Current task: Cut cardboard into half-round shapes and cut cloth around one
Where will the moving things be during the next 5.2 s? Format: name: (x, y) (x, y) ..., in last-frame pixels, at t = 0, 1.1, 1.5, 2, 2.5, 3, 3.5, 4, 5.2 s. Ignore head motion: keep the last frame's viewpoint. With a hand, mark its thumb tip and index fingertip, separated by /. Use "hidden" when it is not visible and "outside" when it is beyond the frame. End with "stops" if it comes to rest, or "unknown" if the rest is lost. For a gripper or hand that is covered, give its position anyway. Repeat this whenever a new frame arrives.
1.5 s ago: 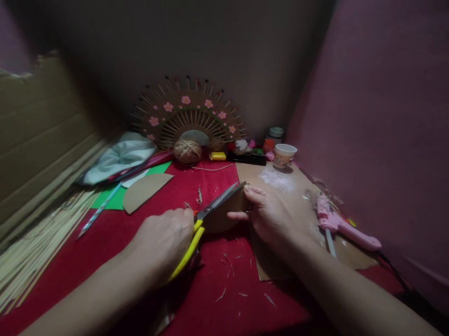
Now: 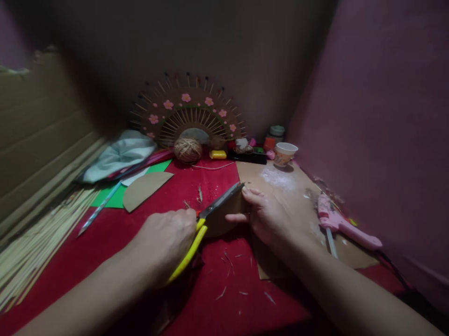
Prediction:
scissors with yellow and red handles: (202, 217) (193, 206) (193, 206) (189, 200) (168, 184) (171, 183) (194, 206) stops
half-round cardboard piece with black print: (226, 214) (223, 207) (222, 211) (224, 206) (217, 200) (214, 233) (255, 175) stops
left hand: (200, 244)/(188, 235) (202, 216)/(187, 225) (200, 224)/(197, 226) (201, 215)/(189, 221) (191, 187)/(188, 202) (196, 195)/(194, 199) (198, 213)/(189, 221) (195, 217)/(187, 223) (196, 226)/(185, 226)
right hand: (241, 191)/(238, 194) (245, 184)/(242, 187) (238, 193)/(240, 190) (252, 179)/(243, 184) (232, 205)/(225, 194) (216, 231)/(206, 218) (250, 181)/(249, 166) stops

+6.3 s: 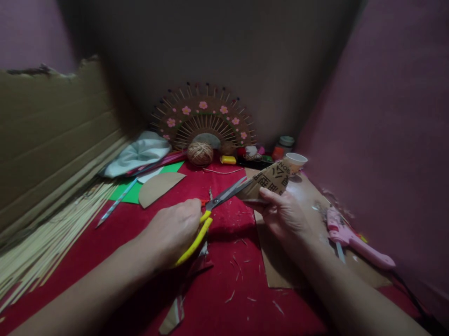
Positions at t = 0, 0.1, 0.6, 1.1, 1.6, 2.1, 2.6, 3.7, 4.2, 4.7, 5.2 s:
scissors with yellow and red handles: (208, 209) (209, 209) (207, 211) (207, 206) (213, 213) (213, 213) (211, 215) (213, 216) stops
half-round cardboard piece with black print: (267, 184) (267, 184) (265, 185) (261, 187) (253, 193) (254, 194) (248, 202) (246, 205) (247, 205) (247, 202) (244, 207)
left hand: (207, 219)/(198, 226) (208, 219)/(198, 225) (206, 227)/(195, 224) (207, 220)/(198, 225) (211, 241)/(202, 232) (208, 230)/(200, 228) (211, 241)/(200, 231) (213, 248)/(201, 237) (212, 242)/(200, 235) (210, 246)/(205, 234) (207, 241)/(203, 233)
right hand: (262, 188)/(262, 177) (262, 189)/(263, 179) (261, 191)/(263, 178) (258, 193)/(260, 175) (248, 203)/(250, 181) (247, 204)/(247, 184) (259, 188)/(260, 181) (257, 192)/(259, 186) (257, 192)/(259, 186) (261, 185)/(264, 184) (258, 190)/(256, 185)

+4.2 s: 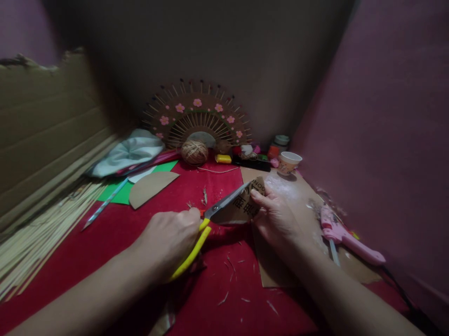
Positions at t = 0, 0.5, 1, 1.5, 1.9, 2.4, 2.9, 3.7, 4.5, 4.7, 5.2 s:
scissors with yellow and red handles: (207, 217) (207, 217) (208, 217) (210, 218) (208, 216) (209, 217) (208, 218) (205, 205) stops
half-round cardboard piece with black print: (241, 205) (241, 201) (238, 207) (239, 208) (237, 208) (236, 211) (235, 212) (233, 212) (237, 207) (238, 207) (237, 210)
left hand: (206, 243)/(193, 237) (203, 247)/(199, 235) (201, 242)/(196, 234) (201, 237)/(195, 235) (207, 238)/(200, 233) (204, 236)/(196, 233) (202, 245)/(194, 235) (205, 225)/(193, 225) (209, 216)/(198, 222) stops
right hand: (251, 191)/(253, 185) (255, 185)/(258, 183) (252, 189)/(250, 184) (252, 189)/(251, 185) (252, 189)/(250, 184) (250, 192)/(245, 187) (249, 193)/(247, 191) (247, 194)/(244, 191) (247, 201)/(249, 195) stops

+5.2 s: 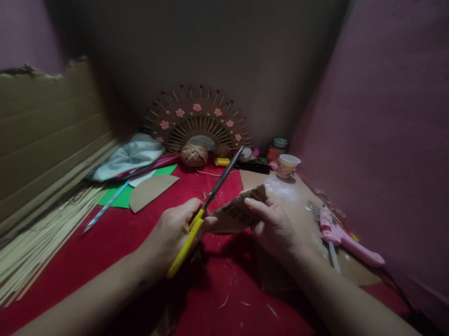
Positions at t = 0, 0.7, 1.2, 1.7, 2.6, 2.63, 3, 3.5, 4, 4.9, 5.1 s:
scissors with yellow and red handles: (203, 208) (208, 217) (207, 219) (197, 202) (198, 199) (198, 199) (200, 200) (204, 213) stops
half-round cardboard piece with black print: (236, 213) (241, 209) (240, 211) (240, 206) (243, 208) (243, 208) (246, 200) (259, 188) (262, 186) stops
left hand: (211, 219)/(199, 227) (203, 234)/(195, 232) (204, 243)/(194, 235) (205, 214)/(193, 221) (217, 219)/(211, 221) (217, 218)/(211, 221) (214, 215)/(206, 225) (203, 225)/(194, 230) stops
right hand: (246, 202)/(247, 197) (254, 196)/(252, 193) (254, 197)/(255, 191) (255, 192)/(257, 188) (245, 206)/(242, 194) (245, 206)/(242, 193) (239, 209)/(239, 194) (251, 197)/(254, 190) (255, 194)/(254, 182) (257, 192)/(255, 183) (256, 192)/(256, 186)

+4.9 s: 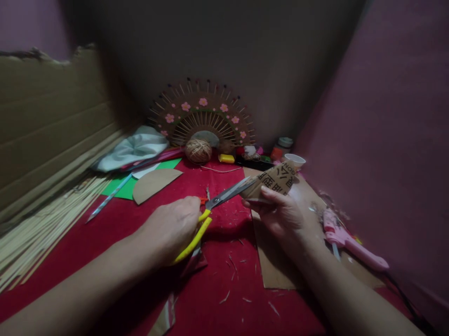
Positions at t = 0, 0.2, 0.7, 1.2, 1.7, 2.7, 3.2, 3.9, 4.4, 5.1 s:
half-round cardboard piece with black print: (270, 182) (270, 181) (270, 182) (267, 185) (268, 184) (268, 184) (265, 187) stops
right hand: (262, 189)/(260, 180) (261, 189)/(261, 183) (261, 191)/(261, 185) (260, 192)/(267, 192) (258, 191)/(260, 190) (262, 191)/(262, 184) (258, 194)/(257, 180) (257, 196)/(259, 184) (257, 197)/(254, 179) (260, 195)/(259, 186)

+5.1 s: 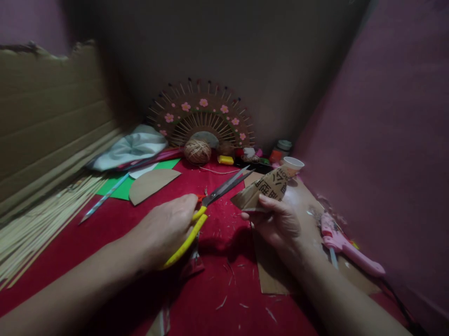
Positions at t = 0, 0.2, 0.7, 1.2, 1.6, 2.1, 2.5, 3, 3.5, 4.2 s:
scissors with yellow and red handles: (203, 204) (204, 207) (204, 209) (201, 208) (201, 208) (203, 211) (201, 214) (201, 217) (200, 202) (188, 190)
half-round cardboard piece with black print: (262, 191) (269, 189) (277, 183) (280, 182) (278, 184) (279, 183) (280, 182) (279, 183) (277, 185) (238, 260)
left hand: (204, 214)/(193, 222) (202, 217)/(193, 224) (202, 221)/(191, 223) (198, 220)/(187, 222) (199, 221)/(188, 222) (202, 225)/(190, 230) (199, 226)/(190, 229) (198, 232)/(188, 234) (195, 217)/(188, 223) (209, 204)/(202, 222)
right hand: (259, 199)/(259, 190) (264, 196)/(263, 188) (269, 190)/(268, 181) (272, 188)/(271, 179) (272, 189)/(272, 181) (271, 189)/(272, 184) (272, 190)/(272, 183) (272, 191)/(269, 179) (272, 193)/(270, 182) (225, 244)/(221, 220)

